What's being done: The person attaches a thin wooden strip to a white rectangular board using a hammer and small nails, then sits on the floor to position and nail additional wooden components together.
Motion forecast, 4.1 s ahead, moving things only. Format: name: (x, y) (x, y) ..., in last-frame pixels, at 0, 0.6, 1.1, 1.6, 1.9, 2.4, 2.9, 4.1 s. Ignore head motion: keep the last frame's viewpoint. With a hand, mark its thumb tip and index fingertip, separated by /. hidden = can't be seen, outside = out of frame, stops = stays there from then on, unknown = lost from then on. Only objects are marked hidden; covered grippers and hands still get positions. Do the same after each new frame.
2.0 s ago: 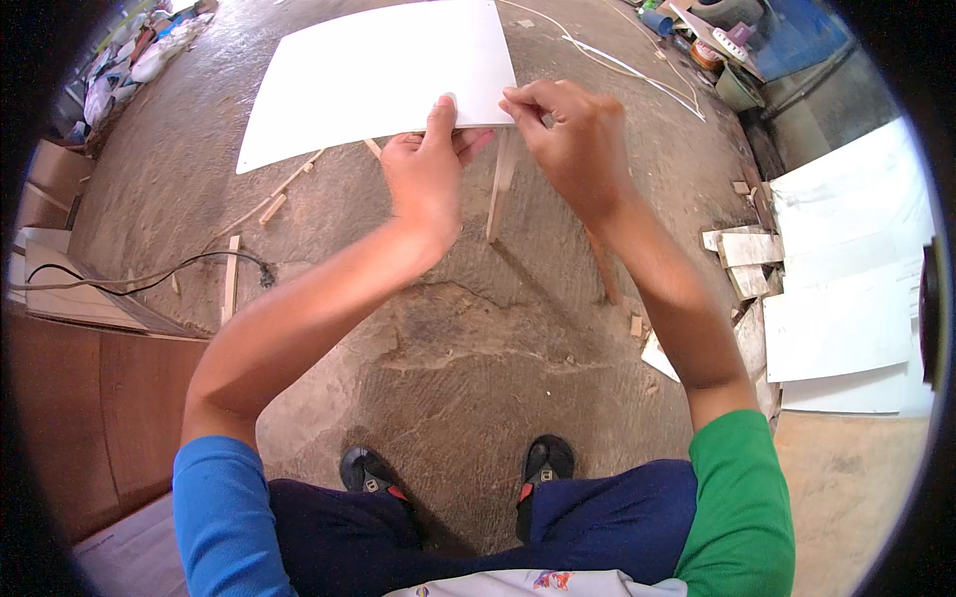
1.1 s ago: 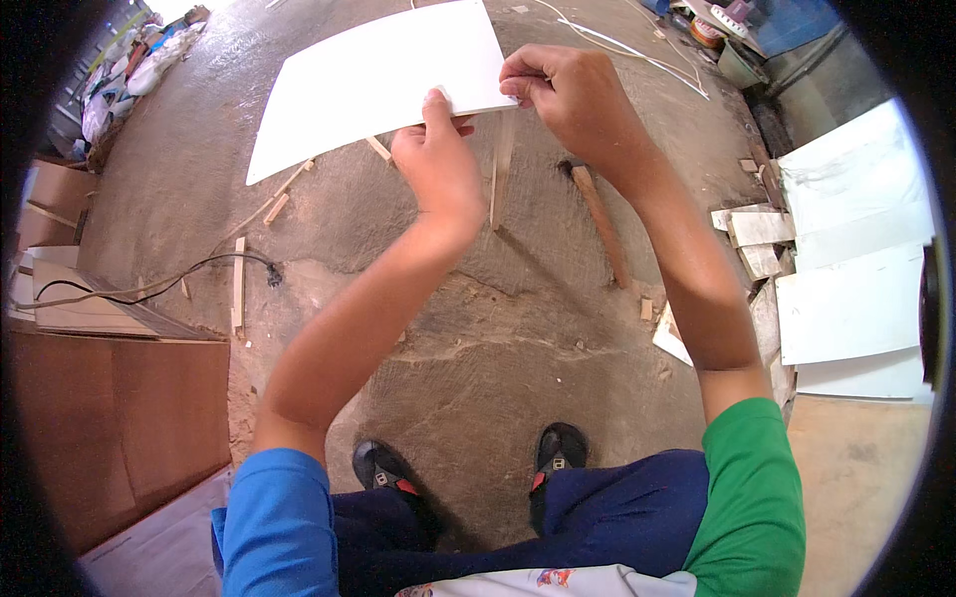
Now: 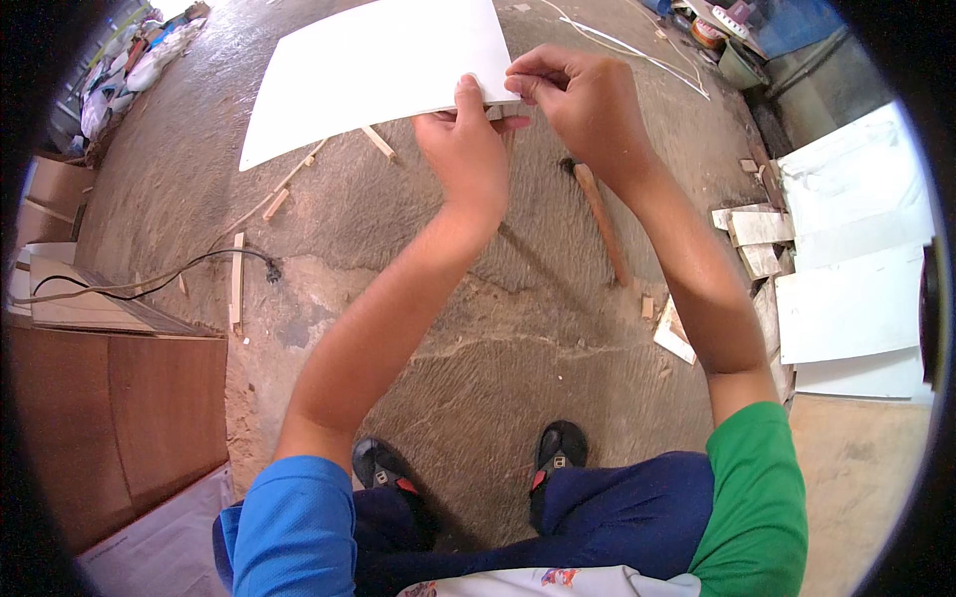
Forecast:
white rectangular board: (381, 67) (387, 67) (391, 69) (396, 65) (393, 64) (396, 63) (396, 64) (401, 45)
wooden-handled hammer: (600, 218) (600, 218) (600, 218) (600, 218) (600, 218) (600, 218) (600, 218) (717, 175)
thin wooden strip: (507, 151) (505, 167) (510, 163) (512, 173) (509, 170) (510, 174) (506, 180) hidden
left hand: (464, 76)/(469, 76) (468, 75)/(476, 82) (479, 75)/(489, 79) (477, 74)/(490, 78) (477, 72)/(488, 80) (473, 73)/(486, 90) (476, 72)/(483, 86) (490, 69)/(493, 79)
right hand: (520, 79)/(519, 74) (514, 79)/(509, 66) (526, 79)/(522, 69) (527, 77)/(525, 70) (525, 90)/(519, 70) (520, 114)/(528, 85) (576, 172)/(587, 160) (696, 258)/(708, 219)

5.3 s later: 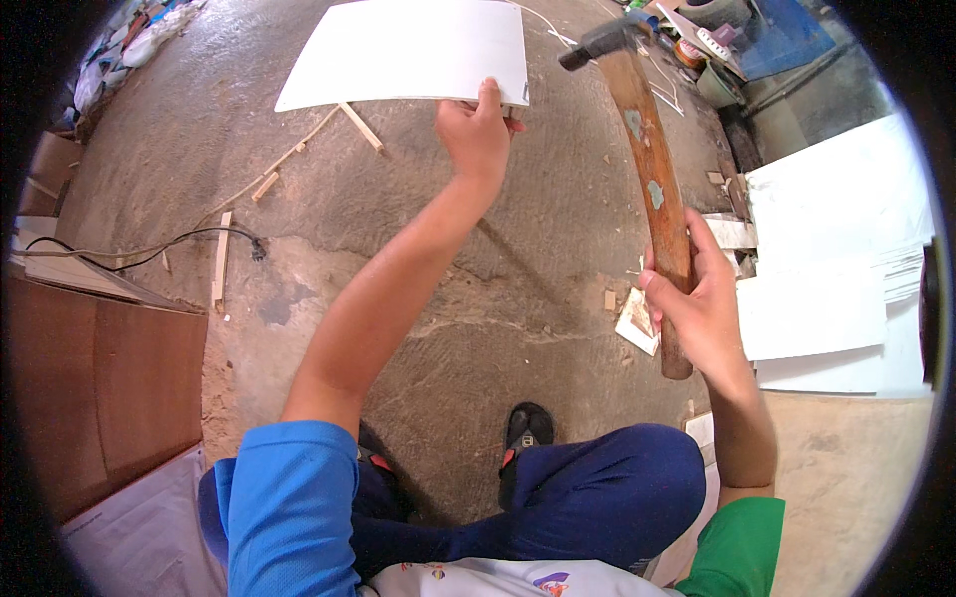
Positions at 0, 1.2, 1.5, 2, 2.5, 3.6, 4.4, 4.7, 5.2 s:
wooden-handled hammer: (654, 179) (620, 173) (618, 170) (616, 173) (640, 169) (627, 168) (625, 147) (576, 199) (544, 235)
left hand: (489, 78)/(489, 88) (475, 73)/(476, 83) (478, 72)/(475, 83) (479, 74)/(481, 81) (474, 71)/(475, 81) (482, 70)/(481, 81) (477, 70)/(476, 78) (476, 72)/(470, 80) (481, 80)/(479, 93)
right hand: (648, 275)/(664, 210) (632, 266)/(645, 184) (632, 265)/(643, 180) (635, 269)/(644, 186) (640, 259)/(668, 171) (638, 261)/(647, 172) (609, 222)/(634, 172) (561, 238)/(572, 230) (551, 266)/(557, 259)

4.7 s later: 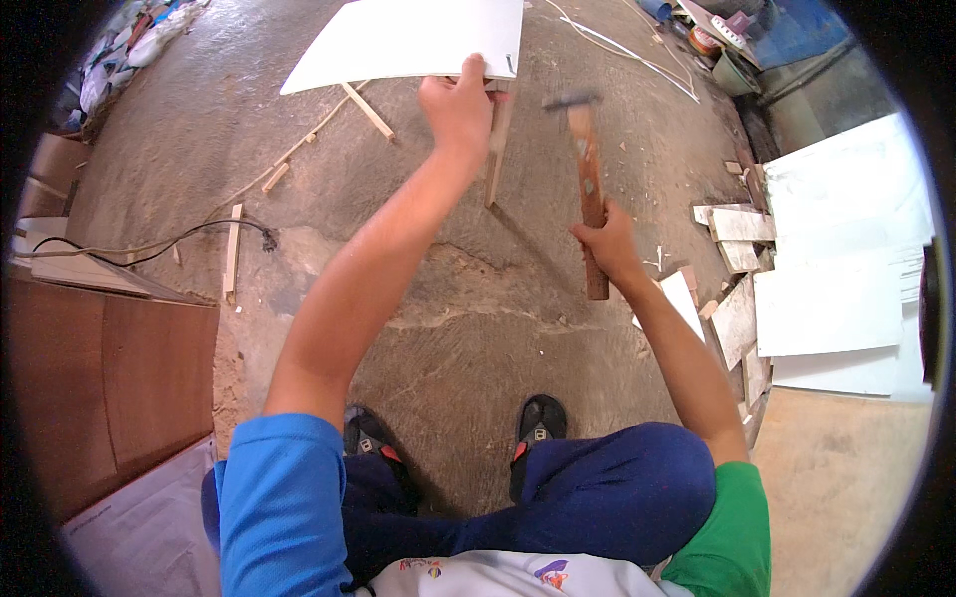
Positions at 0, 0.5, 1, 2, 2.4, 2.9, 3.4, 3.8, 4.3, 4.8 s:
wooden-handled hammer: (590, 187) (559, 224) stops
thin wooden strip: (497, 149) (504, 140) (511, 129) (496, 146) (498, 144) (502, 141) (506, 133) (509, 126) (510, 121) (505, 136)
left hand: (482, 56)/(477, 65) (487, 65)/(487, 78) (494, 61)/(491, 68) (478, 61)/(476, 64) (479, 60)/(479, 64) (480, 59)/(481, 69) (489, 62)/(488, 67) (487, 60)/(493, 74) stops
right hand: (575, 227)/(586, 219) (566, 255)/(572, 248) (518, 101)/(534, 79) (511, 98)/(519, 78) (514, 93)/(517, 77) (518, 91)/(519, 75) (520, 92)/(524, 77) (527, 68)/(531, 64) stops

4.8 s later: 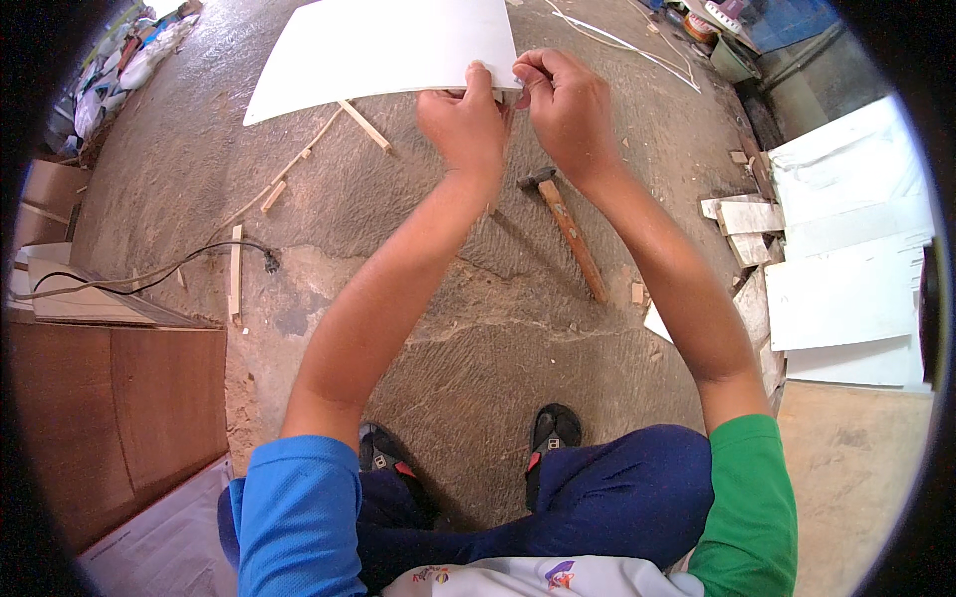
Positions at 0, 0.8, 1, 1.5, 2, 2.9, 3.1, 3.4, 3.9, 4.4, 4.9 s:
wooden-handled hammer: (569, 233) (567, 229) (566, 226) (630, 144) (648, 189) (603, 191) (597, 196) (596, 196) (628, 188) (597, 195) (623, 162)
thin wooden strip: (503, 146) (510, 132) (511, 124) hidden hidden hidden hidden hidden hidden hidden hidden
left hand: (476, 63)/(484, 82) (484, 67)/(480, 75) (487, 67)/(484, 76) (477, 79)/(473, 95) (476, 87)/(478, 102) (476, 92)/(477, 103) (475, 91)/(478, 104) (476, 94)/(479, 106) (475, 94)/(473, 105) (475, 91)/(474, 104) (482, 97)/(479, 108)
right hand: (525, 69)/(522, 72) (584, 291)/(602, 274) (578, 286)/(590, 269) (627, 210)/(637, 199) (641, 324)/(656, 255) (602, 333)/(619, 257) (597, 339)/(614, 267) (597, 341)/(612, 266) (616, 337)/(640, 262) (599, 343)/(621, 269) (616, 327)/(646, 241)

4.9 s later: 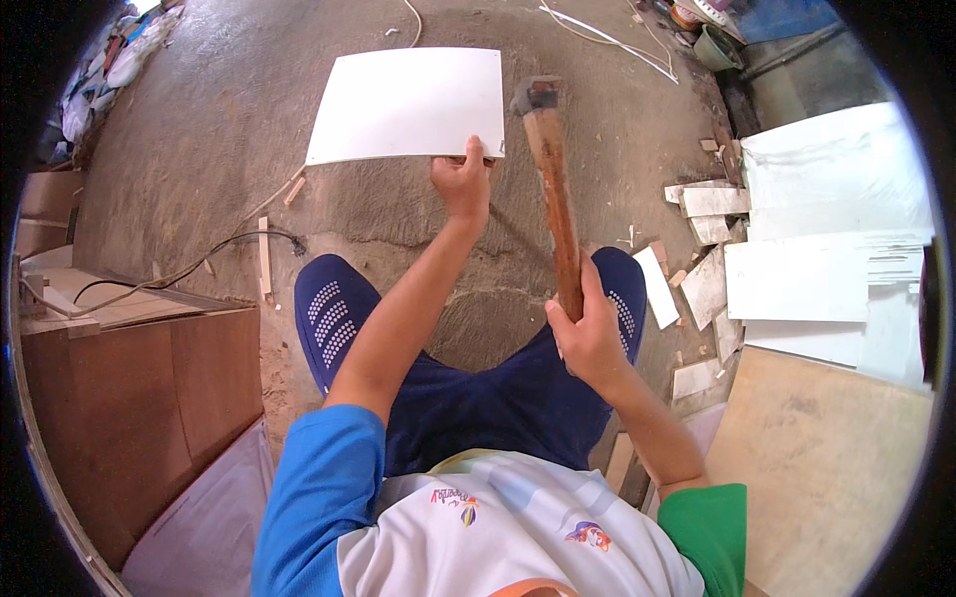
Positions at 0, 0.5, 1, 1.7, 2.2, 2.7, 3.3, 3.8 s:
wooden-handled hammer: (559, 212) (538, 231) (551, 223) (548, 223) (552, 220) (549, 230) (565, 219) (546, 232)
right hand: (555, 304)/(577, 252) (544, 314)/(563, 261) (549, 313)/(568, 261) (551, 310)/(572, 257) (556, 311)/(576, 258) (550, 320)/(567, 271) stops

